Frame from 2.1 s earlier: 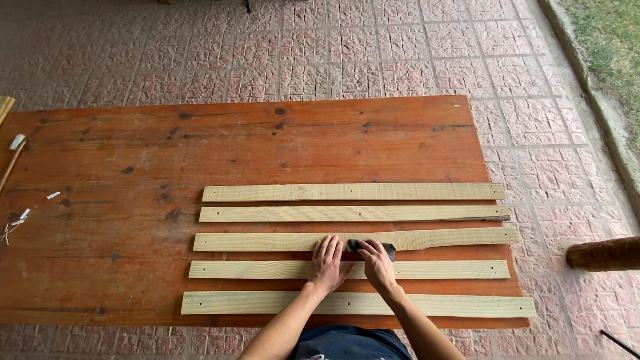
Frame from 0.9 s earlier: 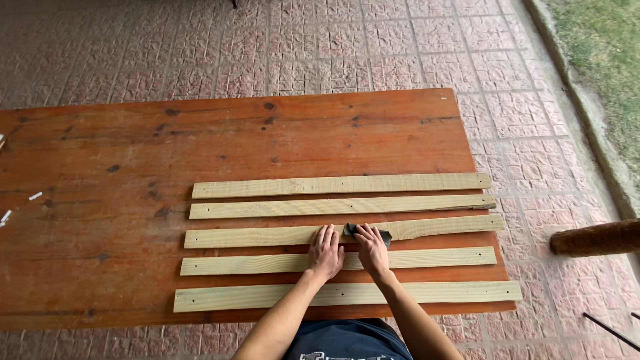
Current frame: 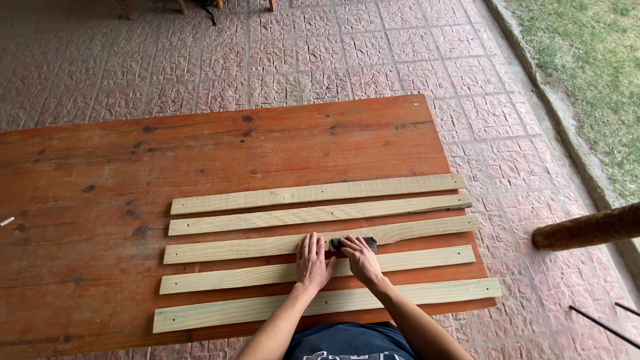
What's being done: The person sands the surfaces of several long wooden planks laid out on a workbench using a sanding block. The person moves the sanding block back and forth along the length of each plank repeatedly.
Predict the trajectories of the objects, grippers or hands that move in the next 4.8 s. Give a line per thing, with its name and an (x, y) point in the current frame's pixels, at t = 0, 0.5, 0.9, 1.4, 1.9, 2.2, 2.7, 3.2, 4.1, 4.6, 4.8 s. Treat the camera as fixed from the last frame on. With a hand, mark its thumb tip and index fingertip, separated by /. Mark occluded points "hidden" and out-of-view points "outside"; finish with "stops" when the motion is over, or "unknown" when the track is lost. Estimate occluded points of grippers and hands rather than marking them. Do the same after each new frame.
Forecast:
dark sanding block: (353, 245) (364, 236) (364, 246) (358, 237) (369, 242) (365, 235) (371, 243) (368, 233) (382, 240) (377, 239) (385, 240)
left hand: (335, 258)/(322, 239) (347, 257)/(331, 241) (350, 259)/(331, 242) (352, 261)/(330, 241) (352, 261)/(331, 241) (354, 263)/(331, 241) (361, 262)/(343, 239) (364, 266)/(344, 239) (372, 264)/(352, 235) (379, 265)/(354, 234) (378, 262)/(355, 229)
right hand: (349, 254)/(339, 249) (361, 246)/(351, 241) (362, 255)/(351, 250) (353, 246)/(344, 240) (367, 251)/(356, 245) (361, 243)/(351, 238) (367, 252)/(356, 246) (364, 242)/(354, 237) (380, 251)/(368, 244) (372, 248)/(361, 244) (386, 247)/(370, 243)

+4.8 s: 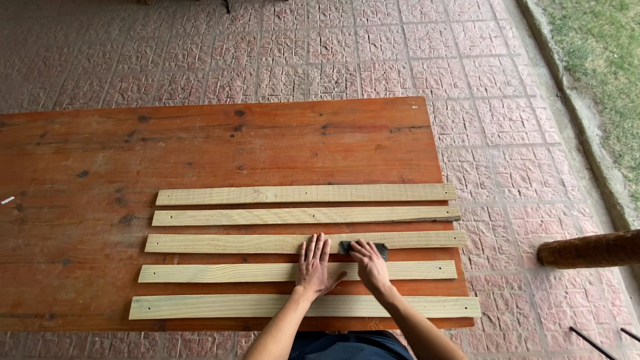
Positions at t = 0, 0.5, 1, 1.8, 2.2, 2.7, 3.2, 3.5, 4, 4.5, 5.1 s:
dark sanding block: (363, 249) (358, 242) (369, 245) (370, 242) (379, 248) (374, 251) (370, 245) (378, 252) (372, 252) (373, 245) (379, 246)
left hand: (349, 273)/(327, 237) (346, 274)/(327, 240) (345, 274)/(328, 239) (353, 275)/(331, 240) (362, 278)/(339, 244) (363, 274)/(340, 242) stops
right hand: (362, 257)/(348, 251) (352, 251)/(343, 244) (363, 254)/(355, 241) (364, 250)/(359, 240) (374, 255)/(369, 247) (369, 258)/(363, 249) (365, 253)/(359, 243) (374, 258)/(368, 249) (366, 259)/(360, 252) (366, 251)/(360, 241) (374, 253)/(368, 243)

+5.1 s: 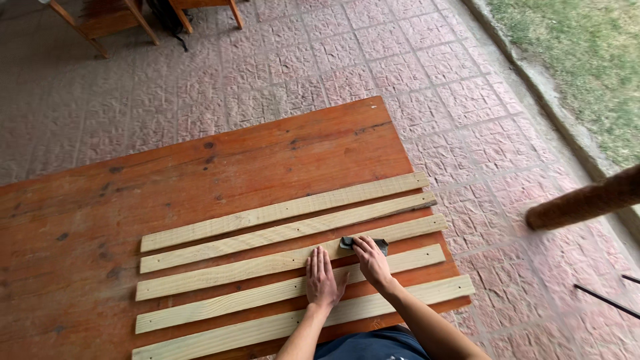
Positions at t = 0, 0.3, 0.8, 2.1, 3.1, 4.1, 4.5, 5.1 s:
dark sanding block: (363, 245) (356, 252) (372, 243) (378, 244) (388, 237) (398, 241) (386, 245) (392, 242)
left hand: (349, 271)/(325, 249) (349, 269)/(324, 248) (364, 266)/(340, 239) (372, 265)/(348, 239) (373, 263)/(350, 238) (381, 261)/(363, 239) stops
right hand: (360, 252)/(353, 244) (353, 260)/(345, 252) (370, 251)/(361, 241) (374, 253)/(368, 242) (383, 243)/(378, 234) (396, 247)/(387, 240) (385, 255)/(376, 246) (389, 249)/(381, 242)

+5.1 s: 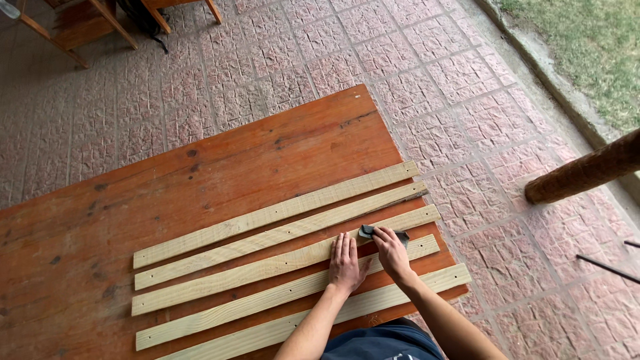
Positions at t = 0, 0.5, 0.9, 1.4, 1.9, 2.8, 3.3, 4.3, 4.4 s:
dark sanding block: (383, 235) (391, 229) (397, 232) (400, 230) (396, 231) (412, 225) (418, 226) (427, 217) (426, 218)
left hand: (373, 260)/(353, 239) (375, 260)/(354, 240) (377, 262)/(354, 239) (394, 258)/(374, 234) (395, 262)/(377, 235) (401, 265)/(378, 234) (401, 265)/(379, 233) (417, 256)/(396, 227) (416, 257)/(396, 226)
right hand: (380, 243)/(371, 236) (387, 237)/(379, 229) (396, 241)/(386, 234) (397, 241)/(389, 232) (393, 239)/(385, 231) (407, 233)/(401, 225) (414, 235)/(406, 228) (421, 224)/(416, 217) (418, 224)/(413, 217)

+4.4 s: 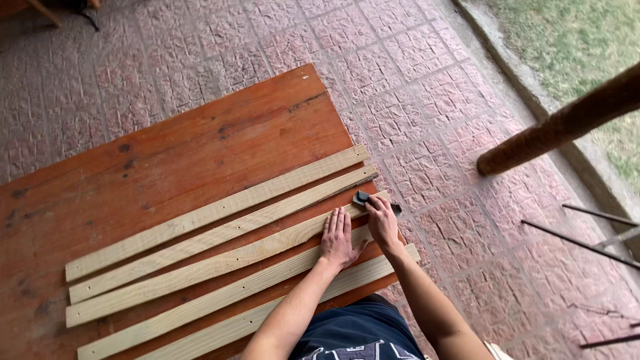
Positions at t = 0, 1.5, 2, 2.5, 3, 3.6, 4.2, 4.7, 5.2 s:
dark sanding block: (377, 203) (384, 208) (385, 203) (380, 202) (390, 199) (389, 203) (388, 194) (321, 220) (247, 258)
left hand: (368, 243)/(348, 214) (371, 243)/(348, 214) (368, 244)/(347, 214) (368, 243)/(348, 214) (366, 242)/(348, 214) (367, 242)/(348, 215) (369, 243)/(346, 213) (316, 263)/(297, 238) (241, 289)/(230, 270)
right hand: (370, 209)/(365, 203) (379, 215)/(372, 209) (379, 210)/(373, 204) (375, 208)/(369, 203) (385, 206)/(379, 201) (385, 211)/(378, 206) (384, 203)/(383, 194) (321, 229)/(319, 222) (249, 268)/(246, 260)

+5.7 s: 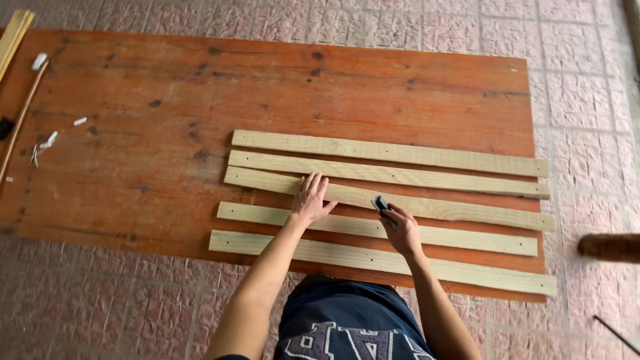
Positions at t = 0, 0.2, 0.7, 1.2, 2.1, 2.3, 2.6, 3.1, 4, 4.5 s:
dark sanding block: (385, 209) (384, 203) (334, 187) (254, 163) (246, 159) (246, 163) (260, 160) (253, 164) (272, 161) (263, 165)
left hand: (337, 203)/(327, 180) (336, 203)/(326, 182) (302, 188)/(292, 168) (238, 181)/(233, 161) (233, 173)/(229, 146) (232, 176)/(229, 149) (239, 175)/(235, 156) (235, 175)/(229, 145) (245, 176)/(237, 155) (246, 177)/(239, 153)
right hand: (382, 218)/(382, 211) (382, 212)/(382, 205) (334, 196)/(332, 188) (252, 172)/(249, 165) (241, 169)/(239, 162) (241, 170)/(238, 166) (253, 167)/(251, 163) (249, 172)/(246, 168) (266, 169)/(262, 164) (257, 173)/(253, 169)

